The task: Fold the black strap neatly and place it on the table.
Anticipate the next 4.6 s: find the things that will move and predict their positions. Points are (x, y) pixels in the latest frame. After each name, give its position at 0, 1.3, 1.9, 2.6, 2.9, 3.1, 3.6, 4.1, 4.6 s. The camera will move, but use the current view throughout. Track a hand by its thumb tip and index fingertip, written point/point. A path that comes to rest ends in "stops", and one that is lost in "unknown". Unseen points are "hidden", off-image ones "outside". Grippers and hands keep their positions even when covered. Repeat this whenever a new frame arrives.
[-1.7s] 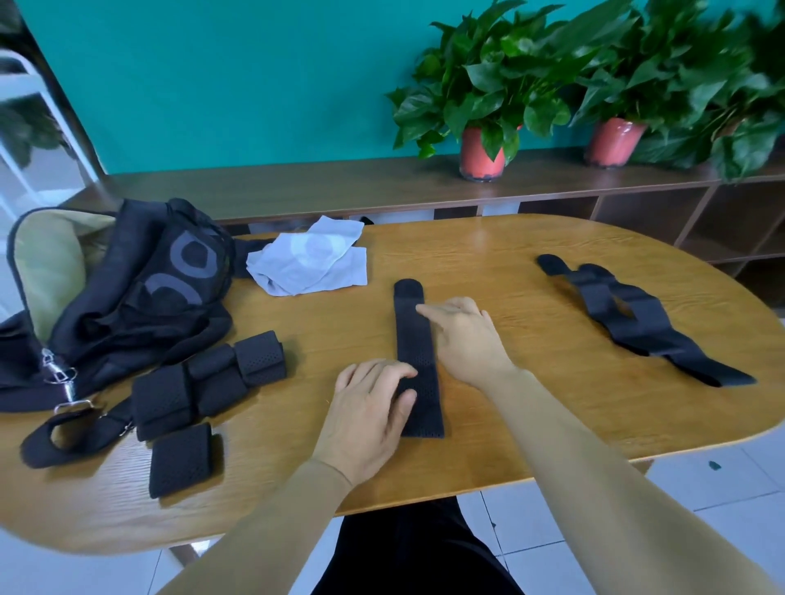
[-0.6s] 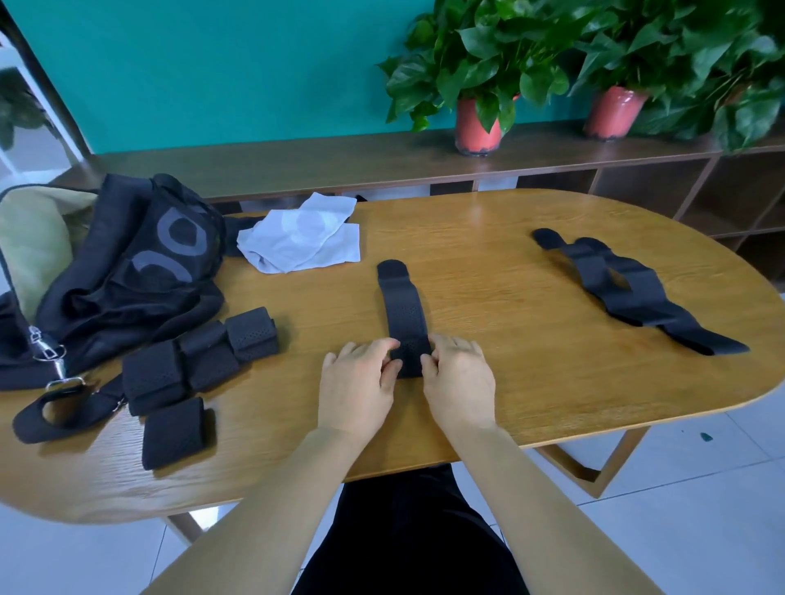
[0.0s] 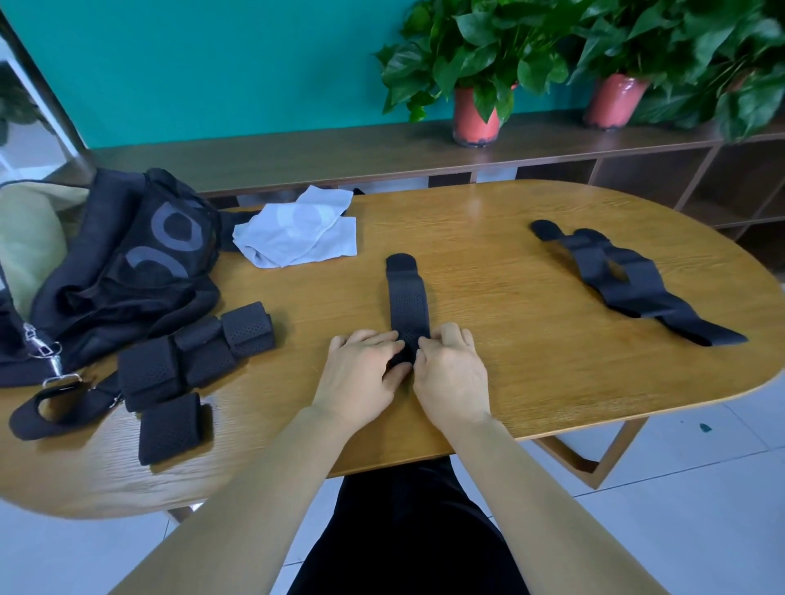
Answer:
black elastic strap: (408, 309) (396, 312) (400, 318) (396, 327) (397, 326) (399, 325) (399, 328) (398, 338) (401, 338)
left hand: (408, 356)/(406, 333) (387, 337)/(376, 359) (380, 361)/(399, 327) (374, 341)/(370, 360) (379, 332)/(376, 356) (381, 331)/(377, 356) (376, 360)/(397, 325) (379, 355)/(385, 348) (382, 331)/(374, 357)
right hand: (424, 363)/(423, 367) (415, 330)/(424, 333) (406, 364)/(406, 339) (414, 335)/(422, 353) (414, 334)/(423, 343) (415, 332)/(425, 331) (411, 373)/(416, 371) (411, 345)/(419, 333) (419, 334)/(426, 348)

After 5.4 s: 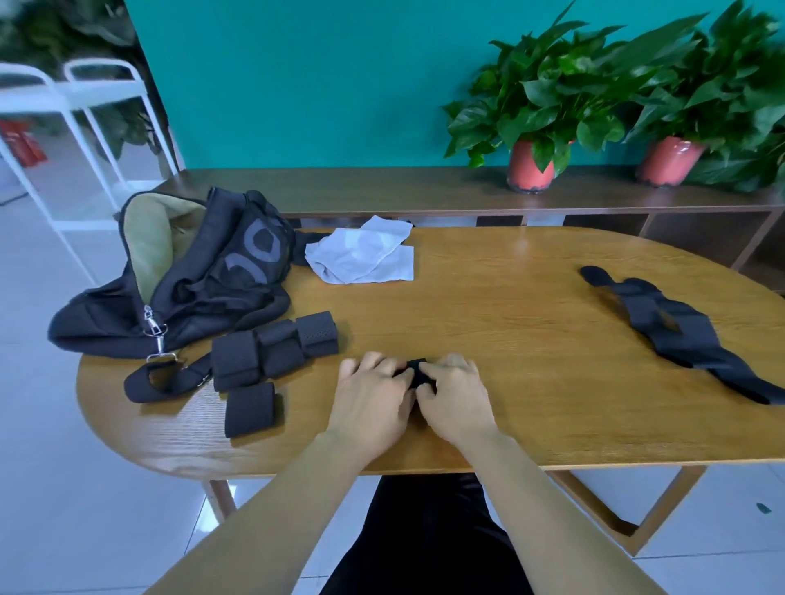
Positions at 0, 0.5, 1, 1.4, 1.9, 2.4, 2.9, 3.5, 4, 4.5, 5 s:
black elastic strap: (418, 373) (319, 382) (315, 384) stops
black elastic strap: (643, 315) (643, 315) (643, 315) (643, 315) (648, 309) (577, 316) (540, 305) (490, 337) (462, 349) stops
black elastic strap: (704, 341) (704, 341) (704, 341) (704, 341) (712, 323) (631, 337) (599, 309) (591, 350) stops
left hand: (412, 379)/(415, 367) (301, 415)/(298, 419) (318, 395)/(330, 390) (466, 356)/(464, 356) (557, 360)/(555, 358) (546, 356)/(550, 358) (558, 347)/(565, 339) (499, 383)/(504, 371) (455, 416)/(466, 410) (460, 421)/(468, 411) (464, 428)/(464, 381)
right hand: (428, 379)/(420, 368) (327, 388)/(324, 380) (365, 368)/(349, 347) (503, 347)/(492, 327) (683, 342)/(674, 331) (585, 355)/(585, 357) (577, 328)/(570, 327) (512, 369)/(499, 351) (463, 360)/(448, 339) (475, 335)/(459, 309) (495, 406)/(465, 365)

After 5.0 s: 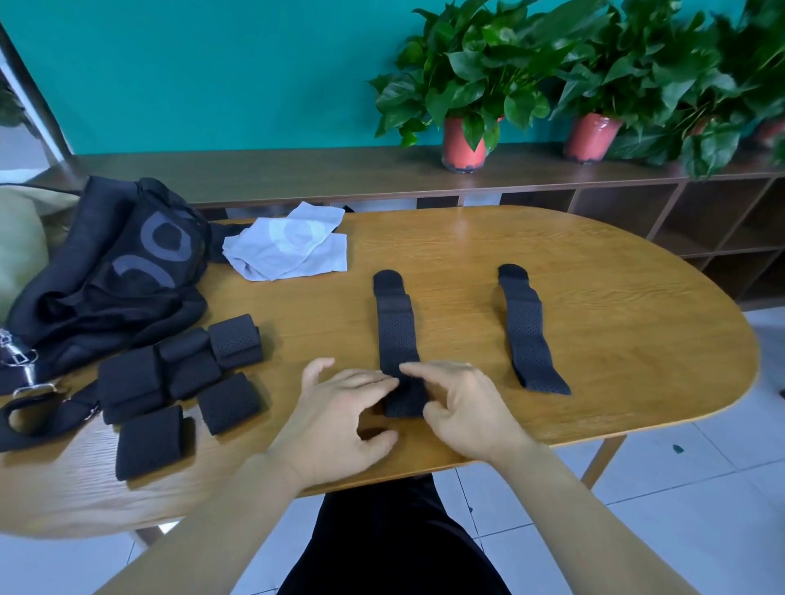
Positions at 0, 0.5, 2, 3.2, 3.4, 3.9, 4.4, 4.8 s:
black elastic strap: (397, 343) (399, 337) (380, 339) (375, 321) (374, 328) (376, 336) (375, 330) (374, 330)
left hand: (400, 431)/(400, 379) (385, 365)/(380, 374) (378, 372)/(367, 398) (374, 361)/(374, 328) (370, 362)/(373, 343) (361, 347)/(359, 353) (361, 347)/(359, 331) (366, 363)/(370, 327)
right hand: (433, 402)/(400, 362) (415, 374)/(416, 344) (408, 379)/(401, 362) (397, 365)/(396, 364) (394, 382)/(392, 359) (395, 355)/(397, 366) (394, 376)/(389, 355) (386, 373)/(388, 361)

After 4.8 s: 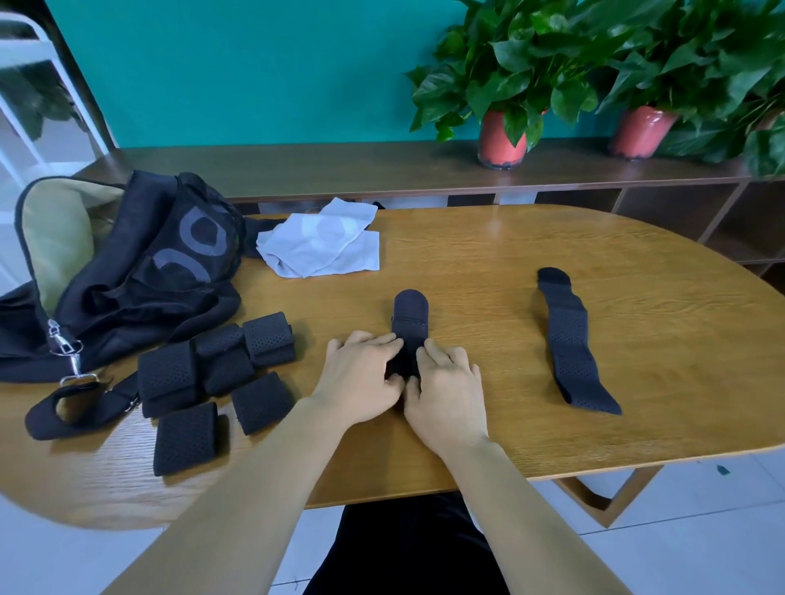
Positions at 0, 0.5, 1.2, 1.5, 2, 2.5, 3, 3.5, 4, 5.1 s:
black elastic strap: (408, 334) (407, 354) (410, 358) (415, 356) (411, 356) (359, 353) (187, 403) (191, 417) (266, 399) (183, 419)
black elastic strap: (570, 341) (570, 341) (570, 341) (570, 341) (570, 341) (570, 341) (570, 341) (570, 341) (570, 341) (501, 351)
left hand: (399, 367)/(404, 330) (391, 365)/(390, 369) (395, 348)/(388, 362) (399, 356)/(409, 331) (393, 363)/(404, 332) (334, 376)/(349, 333) (155, 427)/(163, 387) (167, 449)/(172, 405) (244, 409)/(260, 361) (455, 372)/(467, 346)
right hand: (419, 379)/(421, 366) (432, 377)/(427, 370) (431, 357)/(436, 341) (421, 368)/(419, 356) (421, 369)/(416, 344) (385, 390)/(372, 353) (217, 440)/(198, 412) (229, 466)/(210, 449) (309, 423)/(288, 395) (504, 377)/(495, 359)

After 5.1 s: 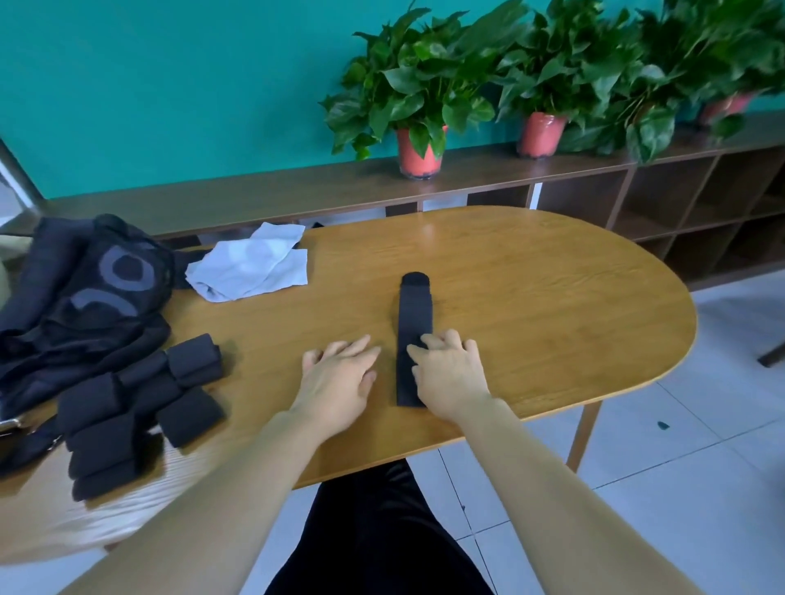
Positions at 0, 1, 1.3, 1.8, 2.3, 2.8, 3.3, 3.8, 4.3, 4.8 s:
black elastic strap: (415, 340) (373, 350) (374, 351) (370, 350) (371, 339) (369, 338) (371, 337) (360, 337) (352, 338) (354, 334)
left hand: (370, 364)/(381, 339) (362, 400)/(368, 381) (358, 403)/(365, 384) (342, 385)/(363, 362) (357, 388)/(363, 354) (358, 366)/(353, 336) (363, 374)/(368, 355) (355, 379)/(354, 350) (345, 353)/(337, 347) (340, 359)/(351, 339)
right hand: (416, 362)/(410, 348) (383, 355)/(361, 332) (387, 330)/(364, 307) (391, 320)/(363, 295) (389, 396)/(383, 357) (383, 384)/(389, 353) (389, 385)/(386, 379) (385, 373)/(378, 350) (374, 378)/(378, 359) (387, 384)/(375, 364)

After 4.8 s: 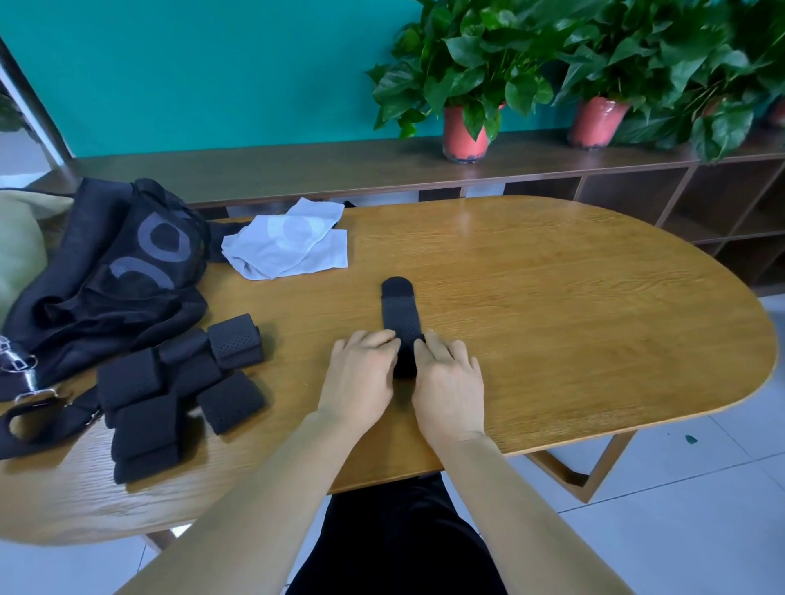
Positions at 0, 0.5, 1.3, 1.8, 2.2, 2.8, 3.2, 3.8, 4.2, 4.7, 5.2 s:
black elastic strap: (402, 326) (403, 328) (399, 344) (392, 340) (390, 338) (388, 345) (385, 353) (379, 346) (377, 349) (380, 348) (312, 345)
left hand: (389, 353)/(399, 331) (392, 366)/(405, 334) (389, 355)/(382, 345) (387, 355)/(383, 359) (386, 358)/(375, 315) (387, 375)/(383, 347) (369, 362)/(367, 377) (361, 345)/(356, 370) (365, 339)/(356, 345) (365, 369)/(361, 329) (299, 374)/(299, 336)
right hand: (435, 383)/(423, 360) (417, 380)/(421, 380) (411, 377)/(429, 344) (421, 379)/(428, 334) (425, 375)/(422, 336) (404, 371)/(402, 338) (403, 358)/(409, 330) (398, 360)/(403, 367) (399, 374)/(392, 353) (398, 364)/(391, 329) (342, 375)/(325, 342)

